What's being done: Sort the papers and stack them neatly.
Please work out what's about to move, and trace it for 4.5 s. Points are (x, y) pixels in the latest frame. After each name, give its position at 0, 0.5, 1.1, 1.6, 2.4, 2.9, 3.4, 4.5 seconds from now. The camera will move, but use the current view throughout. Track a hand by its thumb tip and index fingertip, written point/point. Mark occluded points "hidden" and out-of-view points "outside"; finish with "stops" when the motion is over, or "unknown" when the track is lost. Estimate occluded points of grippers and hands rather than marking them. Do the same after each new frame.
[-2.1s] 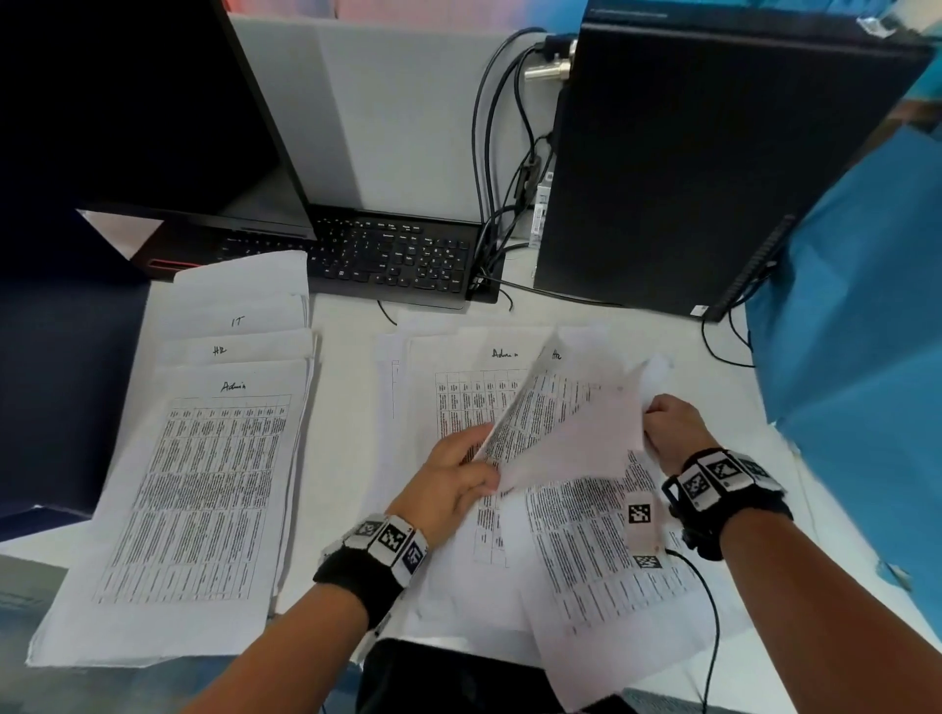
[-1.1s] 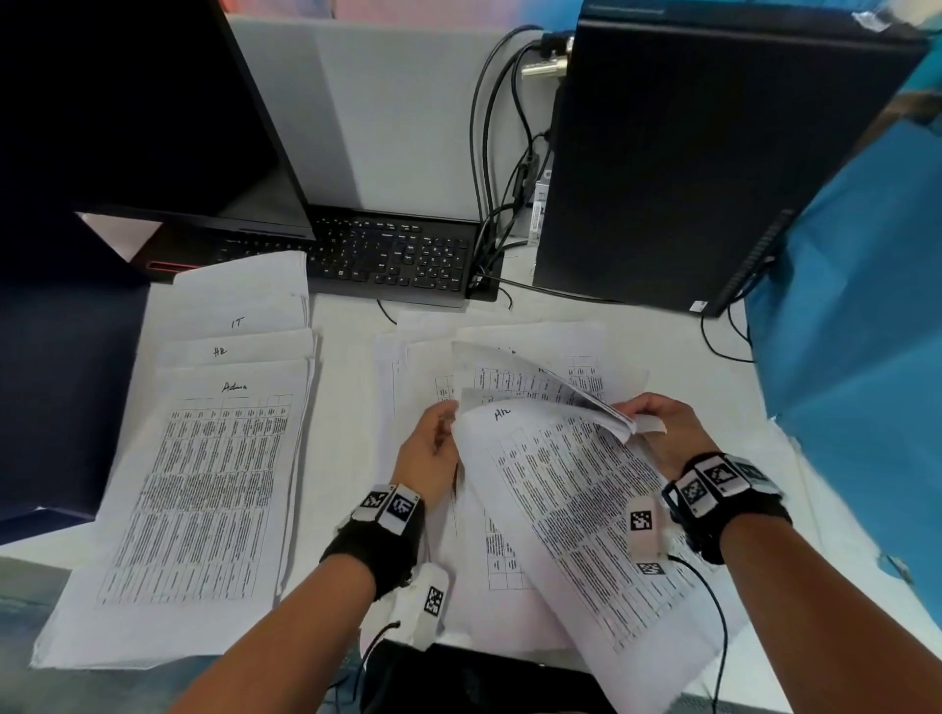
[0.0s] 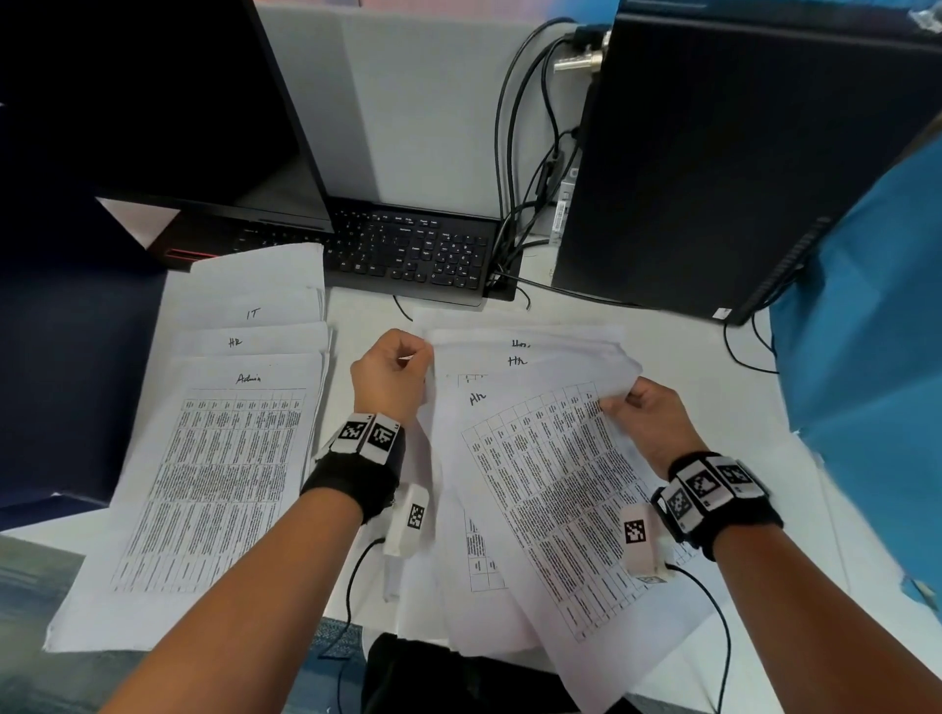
printed sheets marked HR: (559, 508) (556, 508) (558, 512) (554, 513) (518, 438) (518, 259) (517, 324) (376, 273)
left hand: (423, 349)/(427, 350) (466, 369)/(478, 358) (484, 388)/(511, 380) (497, 422)/(488, 386) (439, 367)/(430, 347) (406, 291)/(397, 272) (445, 355)/(417, 323) (270, 289)/(256, 269)
right hand: (601, 402)/(594, 385) (583, 397)/(572, 386) (580, 405)/(569, 397) (584, 409)/(579, 394) (571, 378)/(577, 366) (617, 263)/(634, 226) (586, 348)/(587, 321) (460, 302)/(465, 273)

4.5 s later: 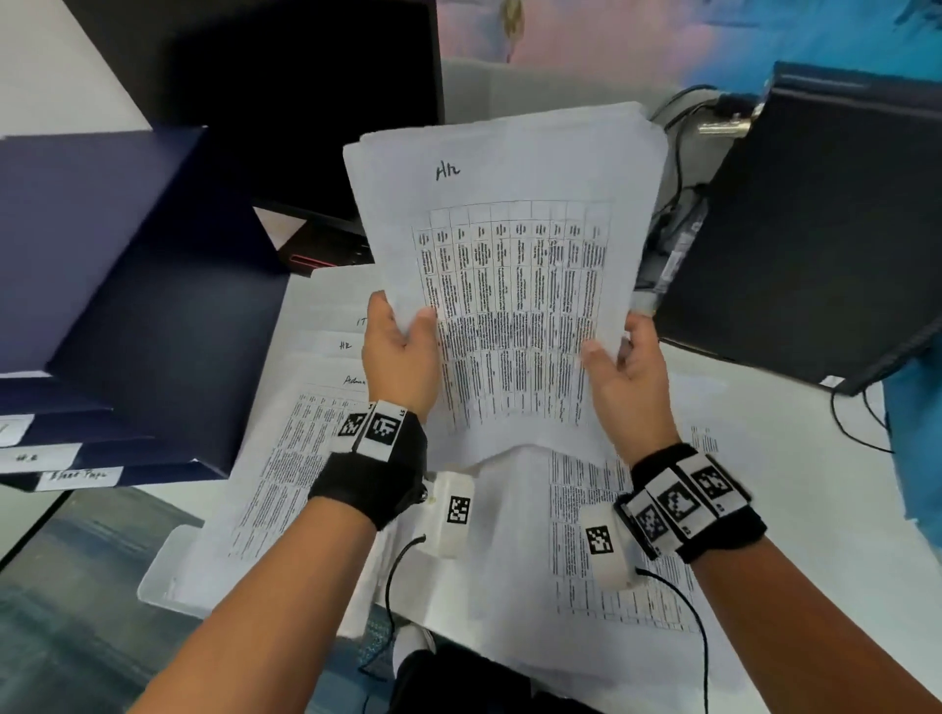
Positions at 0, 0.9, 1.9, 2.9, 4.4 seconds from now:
printed sheets marked HR: (508, 302) (509, 402) (425, 407) (349, 341) (349, 341)
printed sheets marked Admin: (596, 515) (596, 515) (596, 515) (596, 515) (632, 520)
paper stack marked Admin: (287, 478) (287, 478) (306, 459) (313, 484) (328, 478)
left hand: (421, 307)/(409, 288) (412, 449)/(374, 413) (302, 409)/(311, 423) (360, 416)/(350, 447) (550, 499)/(578, 499)
right hand: (589, 339)/(597, 312) (565, 424)/(568, 416) (477, 434)/(474, 418) (426, 447)/(416, 436) (699, 503)/(693, 483)

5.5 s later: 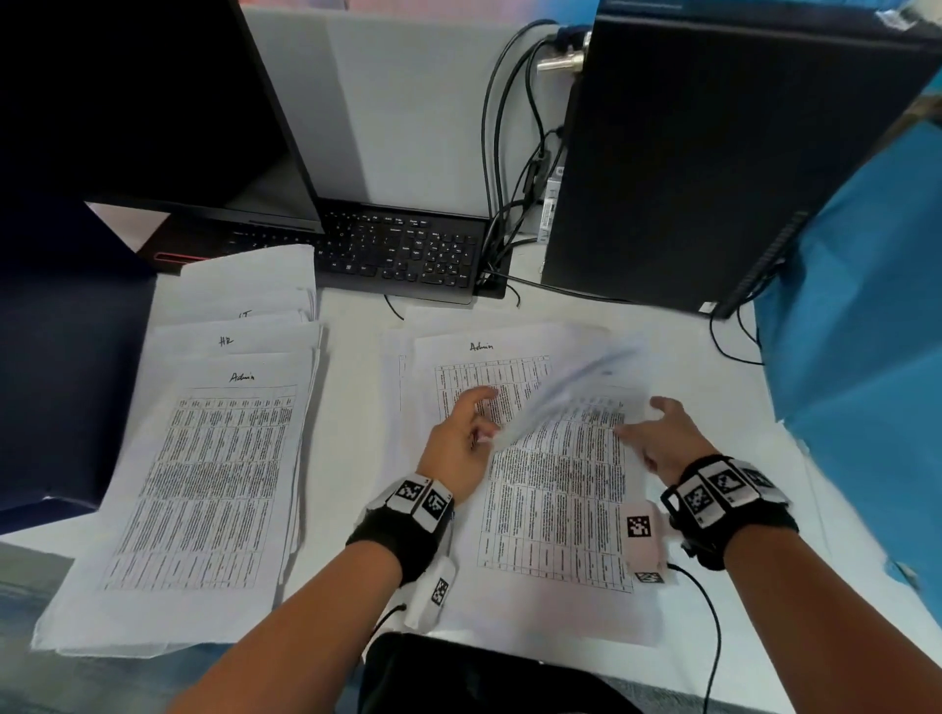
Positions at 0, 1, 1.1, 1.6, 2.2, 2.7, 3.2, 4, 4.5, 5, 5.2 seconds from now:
printed sheets marked Admin: (556, 486) (536, 479) (536, 478) (537, 491) (534, 493) (523, 493) (533, 498) (549, 497) (557, 517) (537, 482) (514, 472)
left hand: (481, 444)/(500, 402) (461, 410)/(450, 401) (454, 430)/(454, 415) (454, 440)/(472, 426) (477, 437)/(470, 398) (441, 437)/(462, 414) (435, 393)/(438, 370) (431, 389)/(423, 371) (450, 445)/(463, 434) (448, 384)/(455, 384) (436, 395)/(430, 383)
right hand: (613, 431)/(638, 408) (595, 418)/(602, 425) (593, 418)/(599, 425) (612, 436)/(602, 420) (584, 418)/(589, 410) (589, 420)/(586, 415) (600, 432)/(593, 423) (595, 436)/(592, 403) (608, 427)/(596, 408) (589, 401)/(588, 386) (568, 397)/(567, 376)

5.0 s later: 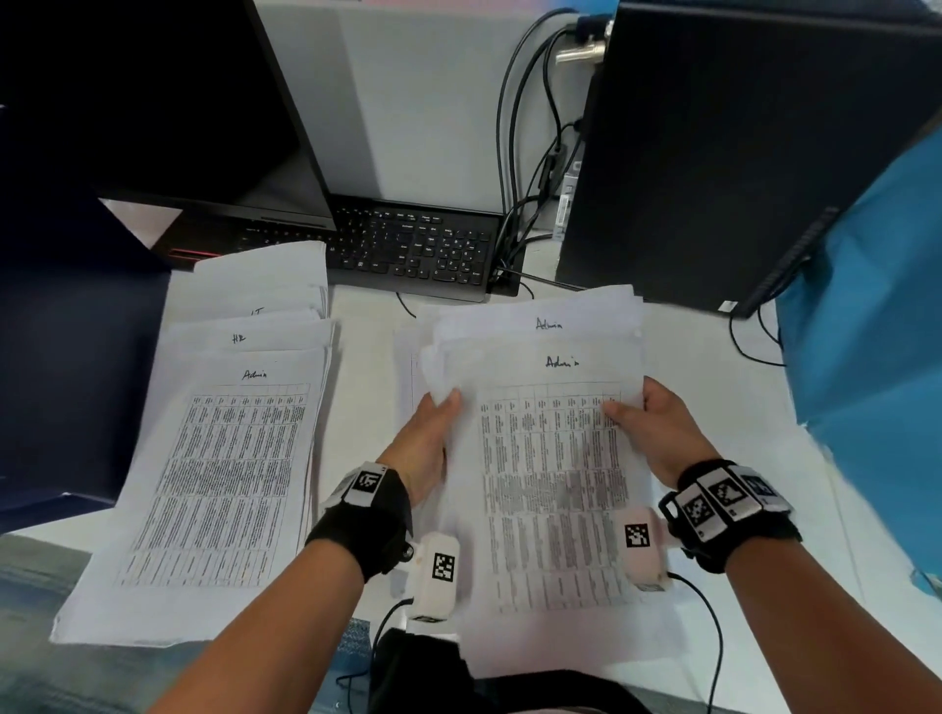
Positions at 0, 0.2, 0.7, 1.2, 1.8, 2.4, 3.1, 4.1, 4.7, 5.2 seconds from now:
printed sheets marked Admin: (552, 486) (530, 475) (496, 239) (497, 321) (409, 327) (260, 480) (252, 487) (223, 486) stops
printed sheets marked IT: (523, 489) (523, 489) (523, 489) (523, 489) (523, 489) (523, 489) (523, 489) (547, 497) (540, 475) (556, 465)
left hand: (461, 385)/(468, 384) (449, 395)/(443, 383) (395, 283)/(386, 264) (404, 293)/(371, 270) (306, 309)/(265, 279) (133, 481)/(159, 445) (230, 458)/(191, 432) (477, 464)/(508, 466) (457, 416)/(443, 386) (484, 438)/(479, 426)
right hand: (605, 403)/(603, 388) (583, 399)/(583, 377) (596, 255)/(600, 216) (585, 311)/(588, 266) (492, 312)/(488, 281) (341, 444)/(318, 446) (357, 427)/(359, 424) (630, 417)/(630, 415) (606, 424)/(602, 412) (644, 425)/(648, 424)

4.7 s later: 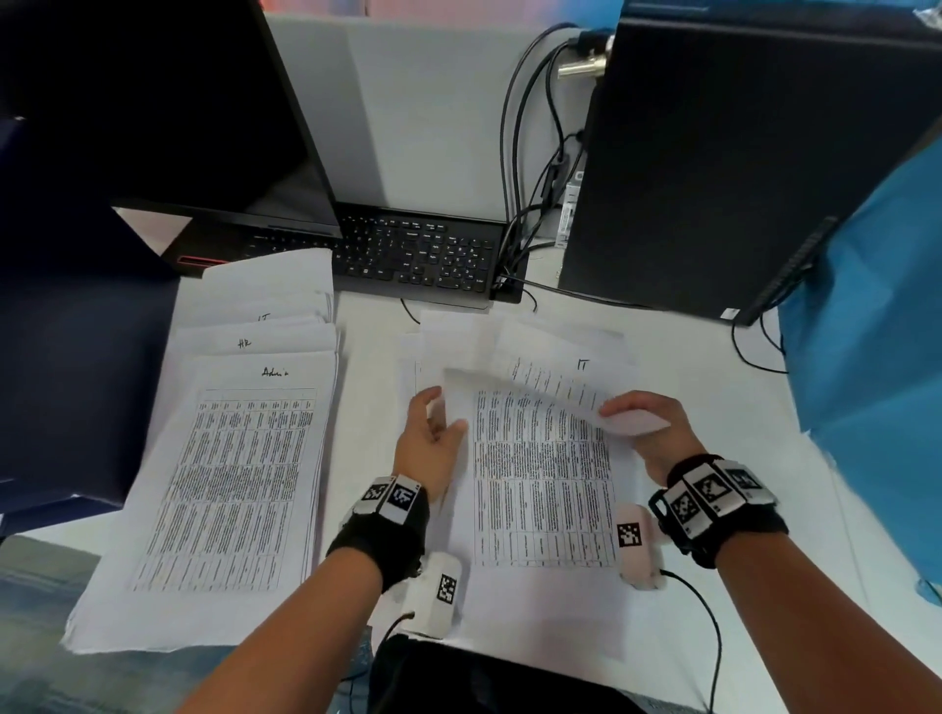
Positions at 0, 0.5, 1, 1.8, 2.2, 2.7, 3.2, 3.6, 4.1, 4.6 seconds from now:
printed sheets marked HR: (253, 340) (253, 340) (253, 340) (253, 340) (253, 340) (205, 341) (225, 344) (178, 365) (153, 365) (198, 347)
printed sheets marked Admin: (228, 490) (228, 490) (228, 490) (228, 490) (228, 490) (186, 490) (202, 480) (179, 494) (163, 499) (218, 498)
printed sheets marked IT: (542, 478) (562, 469) (552, 479) (426, 413) (430, 411) (430, 399) (441, 401) (411, 375) (270, 380) (288, 379)
paper stack marked IT: (263, 312) (263, 312) (263, 312) (263, 312) (263, 312) (263, 312) (261, 320) (224, 376) (198, 375) (227, 326)
left hand: (460, 421)/(446, 391) (487, 443)/(482, 432) (479, 432)/(481, 412) (340, 402)/(332, 390) (327, 437)/(272, 418) (239, 442)/(240, 398) (276, 424)/(274, 429) (196, 437)/(175, 453) (164, 418)/(138, 444) (247, 424)/(238, 450)
right hand: (608, 430)/(604, 418) (647, 431)/(651, 430) (638, 434)/(640, 442) (498, 409)/(498, 400) (508, 408)/(521, 387) (502, 409)/(508, 404) (500, 402)/(517, 401) (469, 388)/(478, 379) (331, 382)/(342, 373) (332, 407)/(319, 400)

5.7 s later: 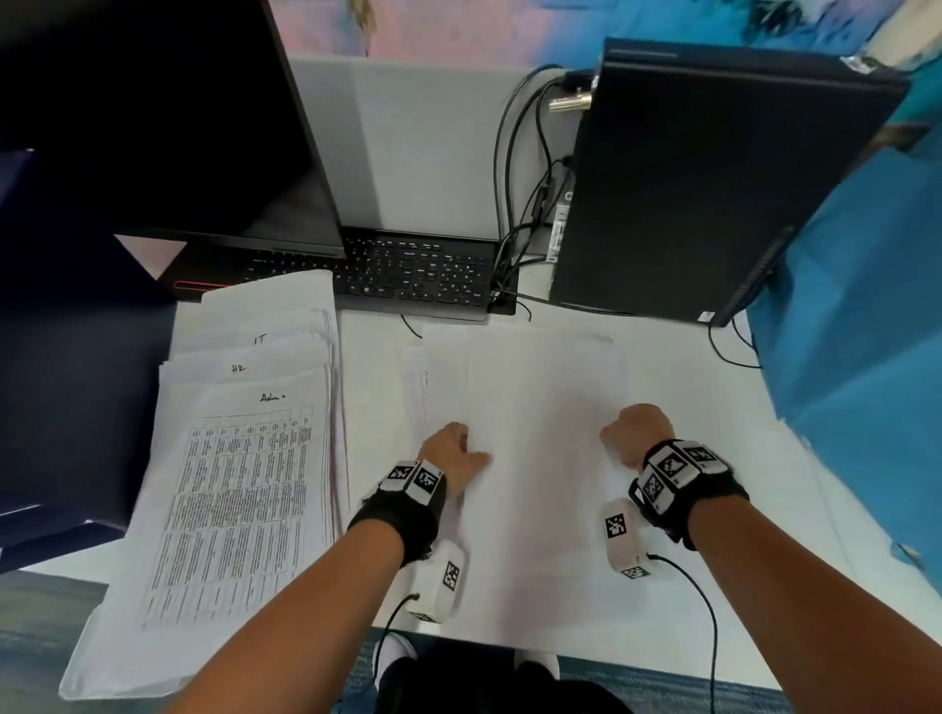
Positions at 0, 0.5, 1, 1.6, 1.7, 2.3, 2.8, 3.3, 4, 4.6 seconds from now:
blank white sheets: (537, 478) (552, 484) (552, 448) (549, 479) (550, 479) (545, 488) (541, 483) (541, 517) (541, 505) (539, 475)
left hand: (485, 453)/(472, 441) (488, 465)/(522, 424) (478, 424)/(484, 409) (483, 460)/(493, 446) (482, 458)/(482, 437) (440, 436)/(426, 394) (446, 437)/(468, 421) (427, 430)/(450, 409) (451, 422)/(456, 405) (434, 388)/(464, 399)
right hand: (611, 435)/(617, 441) (615, 442)/(614, 423) (625, 416)/(622, 413) (616, 442)/(609, 435) (622, 448)/(611, 435) (609, 446)/(606, 434) (595, 451)/(603, 425) (598, 463)/(599, 437) (597, 468)/(586, 442) (595, 411)/(598, 409)

